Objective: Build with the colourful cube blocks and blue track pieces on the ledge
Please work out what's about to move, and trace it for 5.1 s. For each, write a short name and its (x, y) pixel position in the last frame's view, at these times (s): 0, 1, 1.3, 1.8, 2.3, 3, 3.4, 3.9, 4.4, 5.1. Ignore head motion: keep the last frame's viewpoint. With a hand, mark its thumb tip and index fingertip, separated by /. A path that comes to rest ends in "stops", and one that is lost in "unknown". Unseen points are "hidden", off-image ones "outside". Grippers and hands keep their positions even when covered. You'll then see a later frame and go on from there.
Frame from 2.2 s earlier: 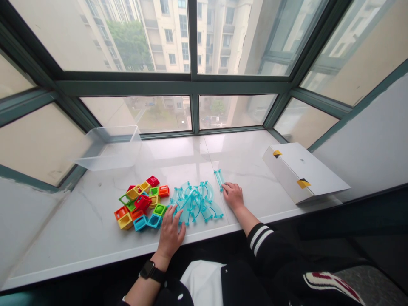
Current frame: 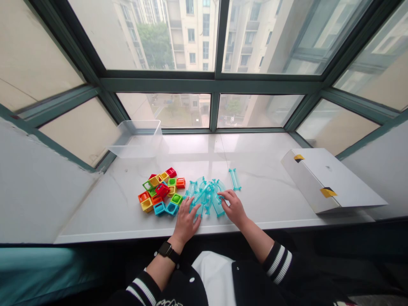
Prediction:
wavy translucent blue track piece: (209, 190) (223, 183) (221, 178) (214, 177) (201, 196) (204, 198) (206, 201) (209, 199) (236, 178) (264, 179)
curved translucent blue track piece: hidden hidden hidden (204, 198) (196, 205) (190, 203) (186, 200) (188, 200) (190, 201) (194, 200)
left hand: (198, 214)/(201, 205) (198, 215)/(201, 205) (206, 213)/(204, 199) (209, 198)/(206, 196) (194, 197)/(197, 189) (191, 196)/(192, 191) (189, 196)/(189, 188) (192, 195)/(191, 187) (190, 192)/(193, 186) (195, 192)/(196, 189)
right hand: (223, 199)/(217, 194) (232, 189)/(231, 186) (231, 185)/(231, 182) (224, 190)/(226, 188) (214, 204)/(215, 202) (214, 203)/(216, 202) (221, 201)/(221, 201) (223, 208)/(220, 196) (245, 193)/(247, 185) (264, 189)/(269, 185)

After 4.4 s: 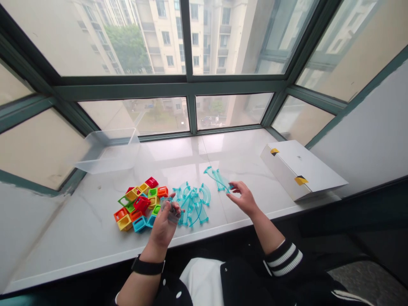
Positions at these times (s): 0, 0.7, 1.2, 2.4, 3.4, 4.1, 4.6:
wavy translucent blue track piece: (217, 179) (247, 176) stops
curved translucent blue track piece: (170, 212) (176, 210) (178, 210) (176, 212) (182, 212) (193, 202) (209, 187)
left hand: (170, 202)/(174, 195) (175, 202)/(178, 197) (178, 203)/(180, 199) (170, 205)/(175, 197) (176, 204)/(178, 198) (183, 204)/(186, 199) (210, 210)/(209, 198)
right hand: (228, 194)/(229, 185) (248, 186)/(252, 182) (248, 185)/(252, 181) (218, 203)/(215, 197) (196, 221)/(188, 208) (204, 212)/(199, 209) (218, 201)/(213, 200)

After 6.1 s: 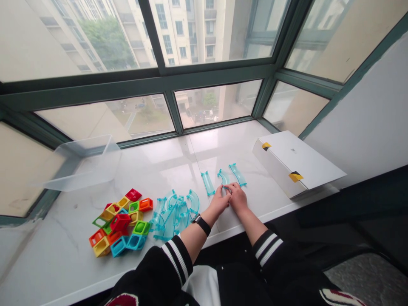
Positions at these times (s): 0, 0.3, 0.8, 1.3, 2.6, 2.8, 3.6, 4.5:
left hand: (232, 195)/(222, 185) (233, 195)/(223, 184) (202, 189)/(201, 181) (141, 227)/(142, 219) (177, 236)/(181, 228) (177, 235)/(180, 228) (175, 235)/(178, 229) (175, 234)/(175, 229)
right hand: (227, 190)/(224, 187) (228, 190)/(223, 186) (229, 190)/(226, 184) (232, 192)/(229, 187) (192, 225)/(187, 221) (192, 225)/(187, 220) (193, 223)/(189, 215) (192, 221)/(193, 206)

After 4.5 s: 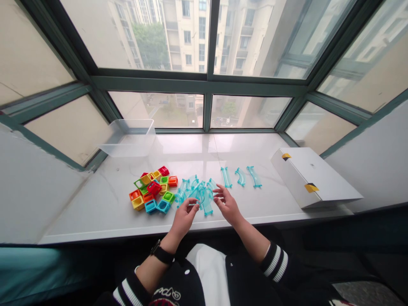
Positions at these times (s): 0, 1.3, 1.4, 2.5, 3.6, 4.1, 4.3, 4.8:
curved translucent blue track piece: (207, 196) (230, 178) (232, 178) (241, 174) stops
left hand: (200, 204)/(198, 202) (230, 190)/(228, 187) (235, 191)/(234, 185) (247, 186)/(238, 177) stops
right hand: (215, 199)/(215, 188) (237, 192)/(233, 189) (242, 190)/(238, 187) (246, 183)/(243, 181) (245, 184)/(242, 182) (245, 185)/(242, 180) stops

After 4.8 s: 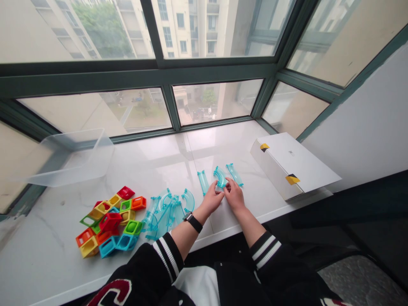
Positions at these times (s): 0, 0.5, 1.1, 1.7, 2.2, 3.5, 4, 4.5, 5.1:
straight translucent blue track piece: hidden hidden hidden (181, 222) (181, 222) (185, 227) (191, 222) (186, 219) (180, 223)
left hand: (226, 193)/(217, 181) (225, 193)/(217, 181) (204, 200)/(204, 189) (154, 242)/(156, 233) (169, 244)/(173, 233) (174, 243)/(175, 225) (174, 242)/(175, 226) (172, 242)/(173, 227) (158, 235)/(164, 225)
right hand: (226, 188)/(224, 179) (226, 188)/(225, 179) (226, 198)/(227, 188) (212, 208)/(209, 203) (194, 230)/(188, 230) (201, 226)/(199, 231) (205, 220)/(205, 223) (202, 220)/(203, 222) (197, 227)/(196, 226)

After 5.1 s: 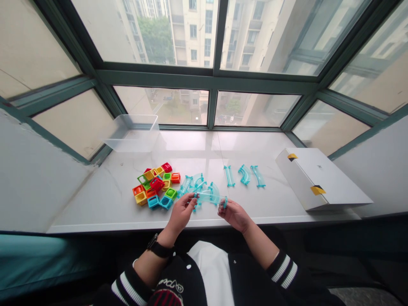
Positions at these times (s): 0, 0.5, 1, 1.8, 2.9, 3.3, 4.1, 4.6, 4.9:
straight translucent blue track piece: (210, 197) (209, 197) (214, 195) (229, 176) stops
left hand: (196, 199)/(197, 196) (196, 199)/(195, 196) (200, 192)/(200, 189) (230, 194)/(228, 185) (232, 189)/(230, 181) (232, 189)/(229, 181) (232, 190)/(229, 182) (227, 187)/(222, 178) (209, 191)/(208, 184)
right hand: (225, 203)/(223, 203) (224, 204)/(222, 201) (229, 203)/(227, 199) (234, 188)/(232, 187) (235, 184)/(232, 182) (235, 185)/(231, 183) (235, 185)/(231, 183) (236, 190)/(237, 181) (236, 193)/(236, 184)

